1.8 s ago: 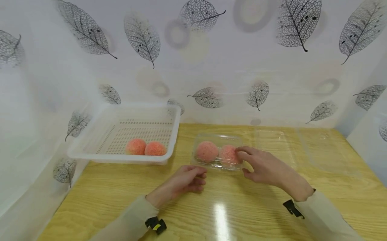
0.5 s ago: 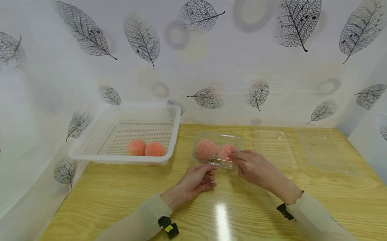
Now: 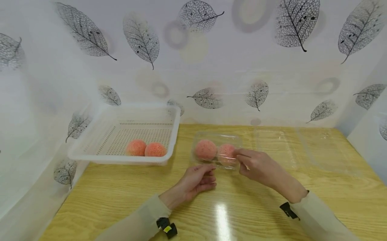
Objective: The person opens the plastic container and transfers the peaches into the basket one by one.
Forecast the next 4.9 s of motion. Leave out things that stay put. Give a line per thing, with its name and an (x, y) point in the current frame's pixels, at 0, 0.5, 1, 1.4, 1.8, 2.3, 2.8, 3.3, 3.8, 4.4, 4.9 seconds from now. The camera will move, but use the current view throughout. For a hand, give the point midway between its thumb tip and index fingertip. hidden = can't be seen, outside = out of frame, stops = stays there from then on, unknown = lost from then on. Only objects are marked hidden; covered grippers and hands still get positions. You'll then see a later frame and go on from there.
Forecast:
clear plastic clamshell container: (216, 152) (220, 155) (222, 159) (220, 159) (218, 158) (217, 157) stops
pink peach: (227, 155) (232, 158) (233, 162) (232, 162) (229, 160) stops
pink peach: (206, 151) (210, 152) (211, 157) (208, 158) (206, 158) stops
left hand: (213, 169) (193, 157) (196, 161) (195, 164) (193, 163) stops
right hand: (241, 163) (251, 164) (252, 161) (250, 153) (247, 148) (246, 140) (246, 136) (242, 132) (239, 132) (238, 133) (234, 137)

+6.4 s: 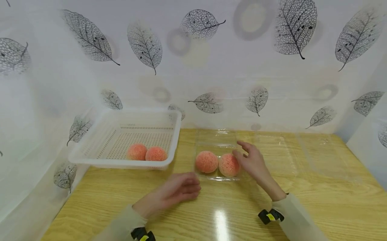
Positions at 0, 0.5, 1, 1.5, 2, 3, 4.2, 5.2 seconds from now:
pink peach: (230, 165) (230, 165) (230, 165) (230, 165) (230, 165) (230, 163) (223, 151) (211, 142)
left hand: (196, 178) (183, 179) (146, 163) (136, 165) (127, 165) stops
right hand: (235, 146) (227, 167) (226, 167) (225, 167) (224, 165) (224, 164) (219, 152) (205, 143)

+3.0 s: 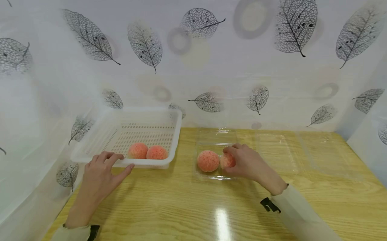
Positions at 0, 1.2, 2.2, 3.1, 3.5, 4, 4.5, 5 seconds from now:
pink peach: (230, 162) (224, 149) (211, 141) (199, 139) (194, 137) (184, 136) (173, 134) (164, 133)
right hand: (225, 162) (219, 150) (206, 142) (193, 140) (188, 139) (178, 137) (167, 135) (159, 134)

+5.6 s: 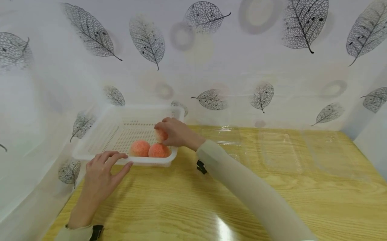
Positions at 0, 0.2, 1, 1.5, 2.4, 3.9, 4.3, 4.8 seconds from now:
right hand: (158, 135) (159, 136) (160, 138) (159, 138) (160, 137) (160, 140) (167, 142) (179, 144)

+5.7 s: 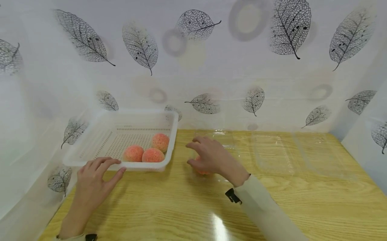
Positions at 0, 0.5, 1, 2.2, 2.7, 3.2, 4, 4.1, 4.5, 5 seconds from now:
pink peach: (203, 165) (203, 165) (203, 164) (203, 163) (203, 157) (198, 149) (181, 137) (179, 135) (167, 134) (154, 135)
right hand: (186, 154) (195, 158) (198, 163) (199, 164) (199, 158) (194, 151) (177, 138) (175, 138) (162, 137) (150, 137)

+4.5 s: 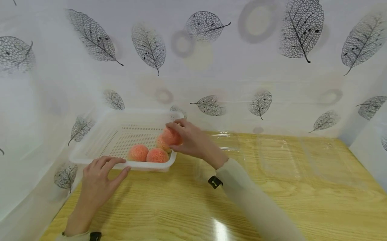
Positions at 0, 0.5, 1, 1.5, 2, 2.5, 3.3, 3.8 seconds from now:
pink peach: (172, 135) (160, 135) (154, 135) (149, 134) (146, 136) (146, 136) (147, 141) (152, 135)
right hand: (168, 138) (156, 137) (151, 135) (146, 133) (144, 136) (143, 137) (146, 143) (157, 132)

